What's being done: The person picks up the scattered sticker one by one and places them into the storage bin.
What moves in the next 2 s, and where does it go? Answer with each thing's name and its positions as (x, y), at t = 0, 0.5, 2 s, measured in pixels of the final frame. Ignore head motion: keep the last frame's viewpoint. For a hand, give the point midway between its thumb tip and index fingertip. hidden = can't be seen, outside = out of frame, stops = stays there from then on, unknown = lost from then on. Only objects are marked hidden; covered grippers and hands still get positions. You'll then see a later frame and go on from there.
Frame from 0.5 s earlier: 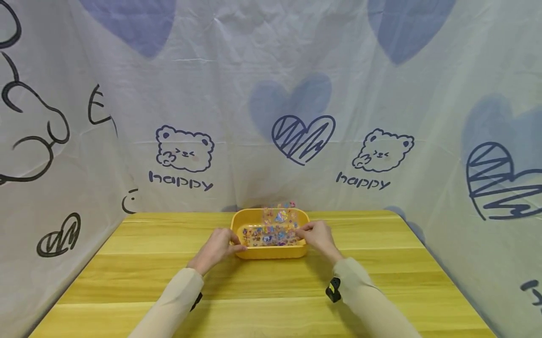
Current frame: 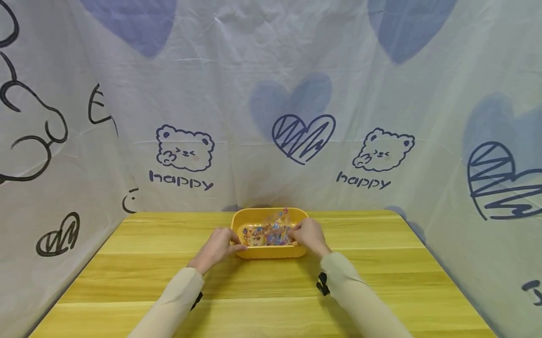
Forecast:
clear sheet of colorful stickers: (280, 228) (271, 235) (273, 235)

